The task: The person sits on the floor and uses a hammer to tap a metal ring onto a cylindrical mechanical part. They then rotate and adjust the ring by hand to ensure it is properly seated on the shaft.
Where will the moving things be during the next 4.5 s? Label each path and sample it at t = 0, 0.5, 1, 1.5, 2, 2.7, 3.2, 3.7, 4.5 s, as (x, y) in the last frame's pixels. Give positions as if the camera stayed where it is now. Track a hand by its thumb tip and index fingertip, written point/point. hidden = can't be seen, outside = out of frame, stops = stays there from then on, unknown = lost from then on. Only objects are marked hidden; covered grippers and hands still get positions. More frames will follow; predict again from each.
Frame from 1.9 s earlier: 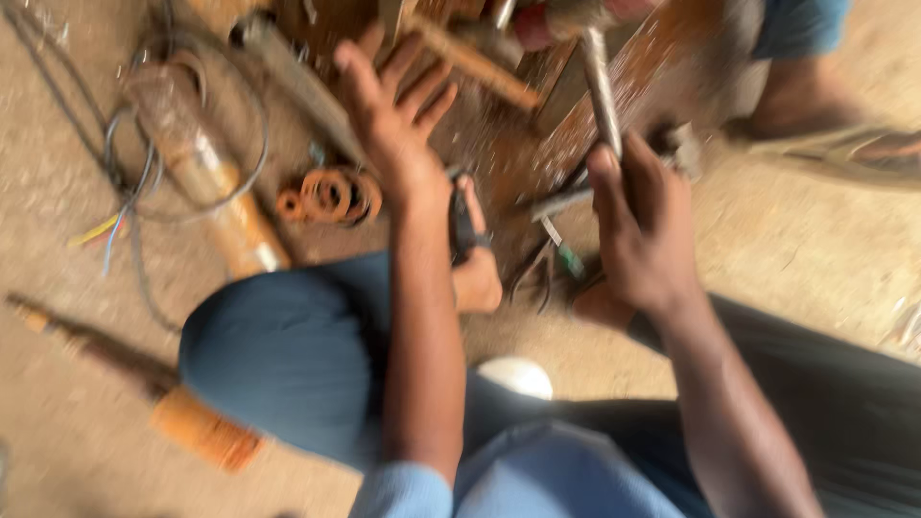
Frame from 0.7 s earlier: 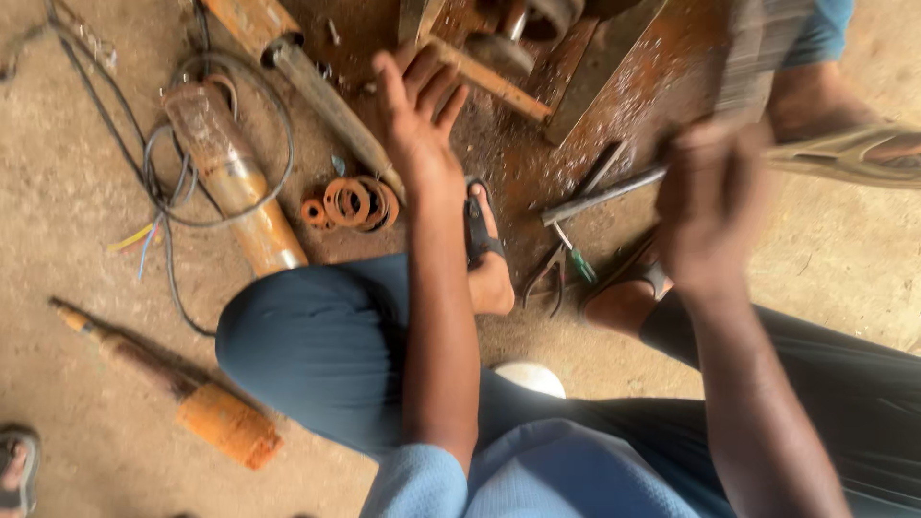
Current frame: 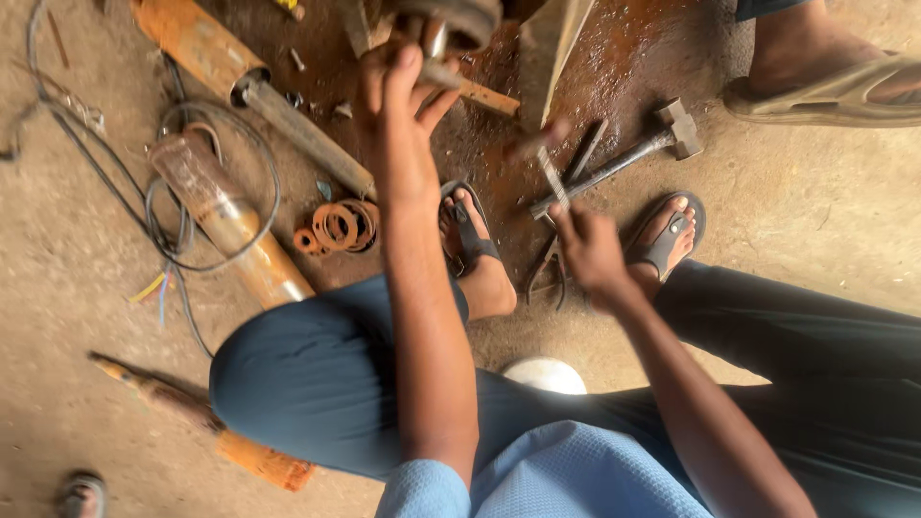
small red-headed hammer: (551, 174) (525, 227) (547, 248) stops
large sledge hammer: (626, 158) (626, 158) (626, 158) (626, 158) (626, 158) (626, 158) (626, 158) (623, 177) (646, 190)
steel chisel: (584, 151) (584, 151) (578, 156) (606, 100) (609, 131) (608, 85) (608, 86) (627, 95) hidden
left hand: (406, 64)/(405, 47) (412, 49)/(405, 44) (433, 62)/(435, 58) (440, 62)/(439, 44) (640, 127)/(702, 77) (557, 68)/outside (584, 47)/(582, 16) (591, 47)/(586, 47) (579, 29)/outside
right hand: (558, 214)/(555, 231) (544, 205)/(559, 208) (581, 129)/(613, 101) (626, 74)/(632, 76) (659, 124)/(667, 122) (623, 94)/(637, 74) (650, 154)/(651, 165) (588, 162)/(635, 166) (660, 143)/(656, 172)

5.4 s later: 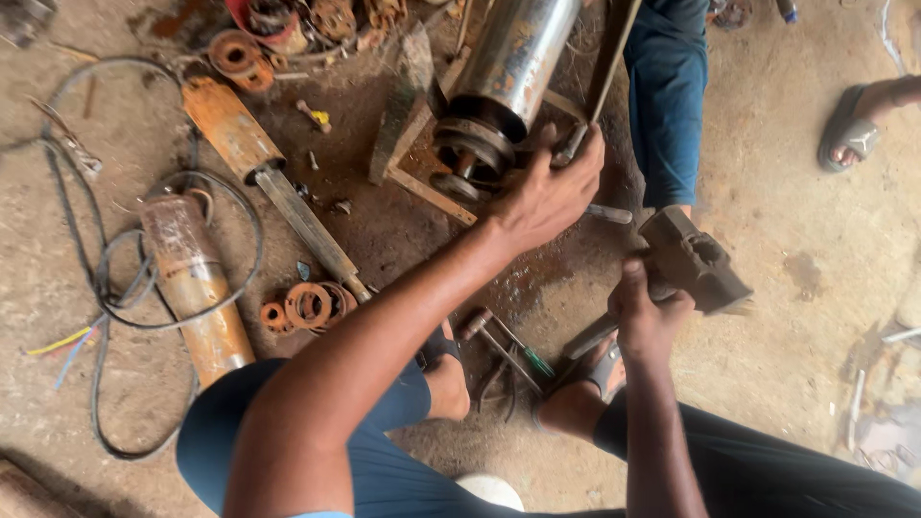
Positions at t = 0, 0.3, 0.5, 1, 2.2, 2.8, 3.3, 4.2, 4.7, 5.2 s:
large sledge hammer: (651, 291) (659, 293) (669, 287) (654, 276) (662, 268) (584, 362) (582, 336) (596, 232) (601, 288) (659, 349)
steel chisel: (593, 211) (599, 183) (600, 186) (594, 190) (602, 186) (579, 260) (571, 253) (557, 216) (546, 254) (550, 261)
left hand: (590, 191)/(579, 153) (593, 155)/(618, 110) (589, 160)/(621, 119) (594, 161)/(601, 120) (585, 149)/(607, 114) (637, 260)/(616, 249) (618, 284)/(580, 270) (615, 295)/(588, 286) (594, 282)/(550, 280) (605, 248)/(599, 202)
right hand: (631, 261)/(635, 265) (639, 254)/(642, 265) (634, 246)/(636, 259) (645, 238)/(648, 250) (637, 233)/(647, 241) (596, 290)/(598, 307) (577, 287)/(575, 295) (552, 288)/(558, 308) (564, 293)/(555, 312) (653, 300)/(626, 305)

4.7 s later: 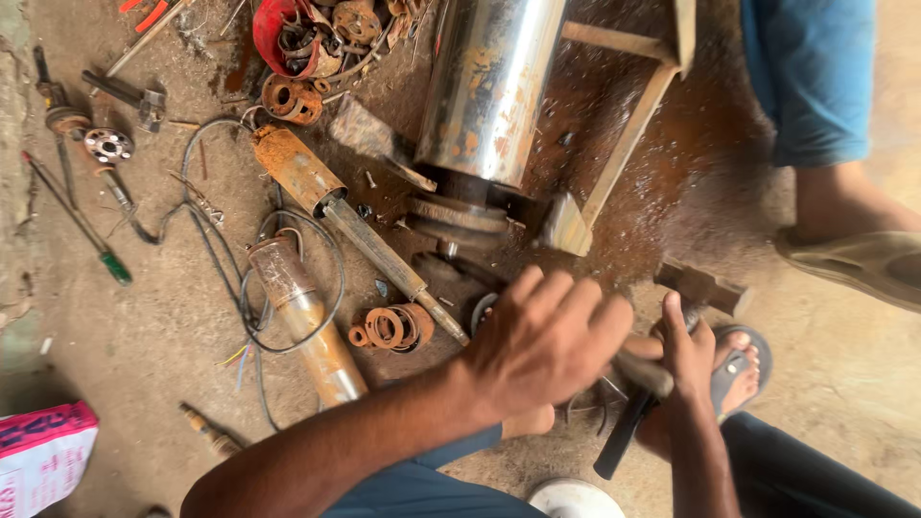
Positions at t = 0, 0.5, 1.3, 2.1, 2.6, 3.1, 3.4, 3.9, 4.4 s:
small red-headed hammer: (600, 356) (600, 356) (600, 356) (600, 356) (600, 356) (600, 356) (600, 356) (572, 335) (556, 280)
large sledge hammer: (676, 338) outside outside outside (666, 374) (669, 311) (642, 316) (602, 347) (602, 347)
steel chisel: (554, 324) (557, 330) (591, 226) (526, 312) (631, 296) (639, 265) (625, 285) stops
round metal ring housing: (458, 219) (458, 219) (458, 219) (458, 219) (458, 219) (458, 219) (458, 219) (458, 219) (406, 212)
left hand: (649, 344)/(591, 331) (649, 311)/(625, 254) (600, 215)/(593, 185) (646, 313)/(635, 273) (644, 307)/(637, 318) (644, 276)/(639, 261) (635, 299)/(631, 293) (397, 324)/(390, 319) (397, 225)/(447, 230)
right hand: (674, 292)/(664, 315) (761, 368)/(724, 359) (705, 421)/(685, 374) (809, 439)/(755, 403) (719, 273)/(705, 300) (682, 300)/(712, 287) (644, 295)/(650, 279) (571, 371)/(576, 343) (567, 331)/(558, 327)

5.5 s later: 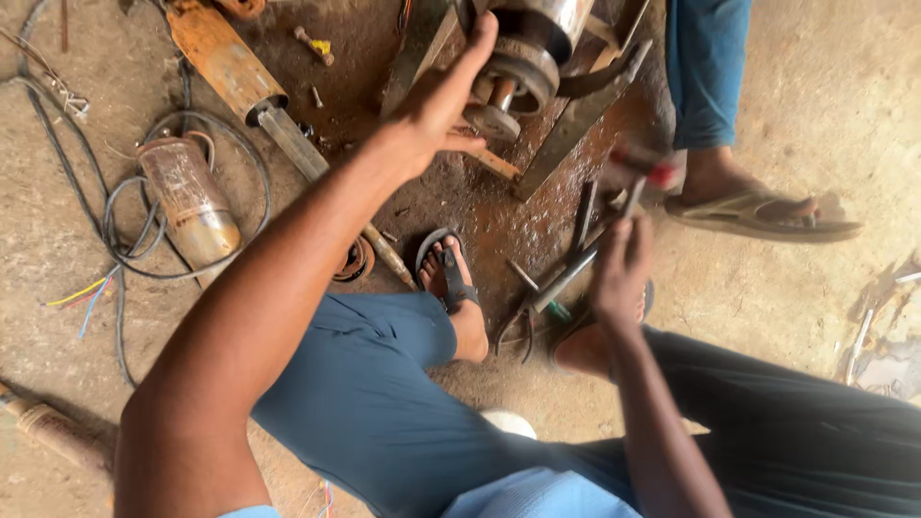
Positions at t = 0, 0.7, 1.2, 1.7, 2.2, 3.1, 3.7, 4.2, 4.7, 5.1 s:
small red-headed hammer: (633, 197) (550, 218) stops
round metal ring housing: (515, 72) (527, 74) (518, 106) (514, 118) (524, 108) (557, 115) (544, 124) (536, 116) (529, 131) (541, 91)
left hand: (477, 34)/(481, 78) (499, 42)/(511, 79) (506, 75)/(509, 118) (512, 80)/(508, 120) (519, 80)/(527, 113) (533, 98)/(520, 120) (514, 98)/(496, 119) (533, 91)/(508, 119) (524, 118)/(501, 136) (540, 78)/(519, 107)
right hand: (623, 222)/(610, 225) (515, 122)/(575, 37) (521, 129)/(552, 80) (540, 95)/(533, 80) (516, 171)/(572, 102) (542, 155)/(581, 119) (545, 146)/(560, 136) (555, 138)/(568, 132) (552, 159)/(564, 157) (545, 131)/(564, 139)

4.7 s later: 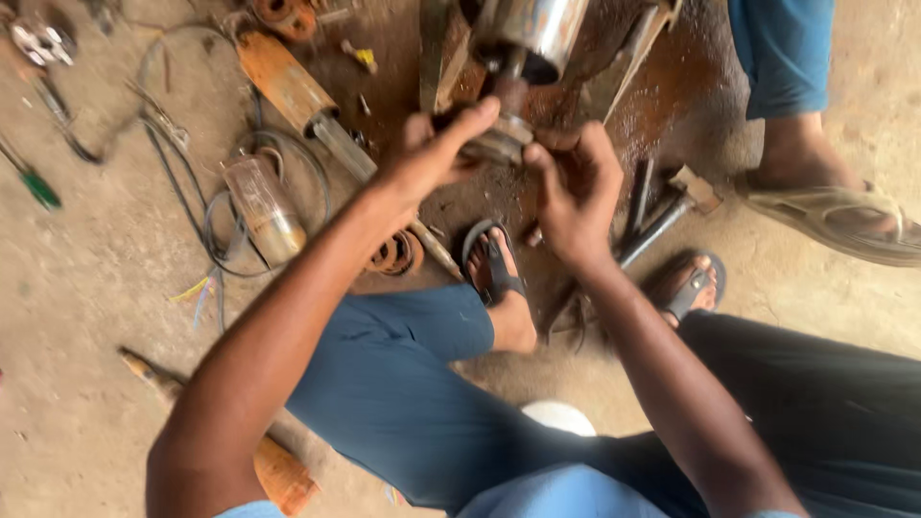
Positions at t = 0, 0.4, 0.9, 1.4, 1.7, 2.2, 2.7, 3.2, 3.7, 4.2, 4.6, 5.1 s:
round metal ring housing: (497, 134) (500, 95) (506, 87) (491, 122) (499, 91) (505, 86) (491, 108) (502, 123) (503, 72) (518, 72) (504, 132) (529, 69)
left hand: (487, 122)/(491, 140) (491, 82)/(500, 110) (499, 64)/(508, 96) (477, 92)/(497, 123) (483, 63)/(508, 92) (490, 57)/(515, 95) (465, 65)/(498, 107) (474, 89)/(500, 128) (476, 49)/(506, 89) (486, 34)/(519, 72) (483, 94)/(506, 123) (488, 57)/(516, 93)
right hand: (531, 157)/(545, 154) (522, 131)/(543, 136) (528, 110)/(544, 100) (521, 139)/(540, 134) (527, 111)/(545, 114) (525, 107)/(547, 108) (514, 112)/(538, 116) (528, 141)/(543, 141) (538, 82)/(557, 97) (555, 62)/(568, 80) (524, 141)/(548, 144) (542, 91)/(562, 110)

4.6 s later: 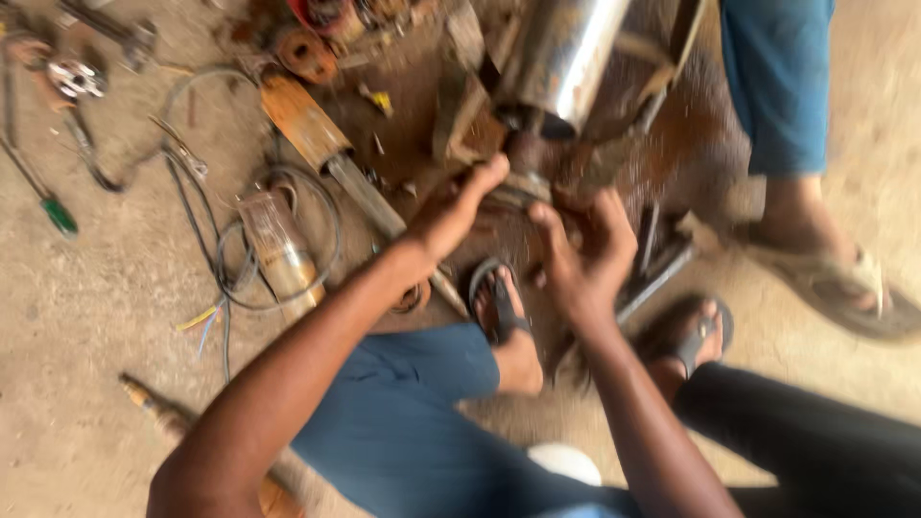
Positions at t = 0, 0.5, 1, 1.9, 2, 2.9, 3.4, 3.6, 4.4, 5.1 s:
round metal ring housing: (518, 187) (545, 130) (532, 135) (515, 196) (503, 216) (513, 195) (517, 203) (520, 210) (520, 180) (527, 179)
left hand: (500, 152)/(518, 177) (507, 118)/(529, 148) (507, 112)/(532, 139) (496, 165)/(515, 162) (487, 170)/(513, 199) (501, 159)/(511, 178) (511, 177)/(520, 204) (513, 181)/(521, 206) (518, 156)/(518, 185) (525, 153)/(520, 158)
right hand: (538, 199)/(562, 202) (557, 152)/(576, 170) (564, 141)/(580, 160) (548, 196)/(600, 173) (526, 211)/(550, 216) (562, 189)/(510, 188) (548, 192)/(502, 200) (549, 201)/(502, 204) (557, 179)/(515, 184) (559, 190)/(517, 183)

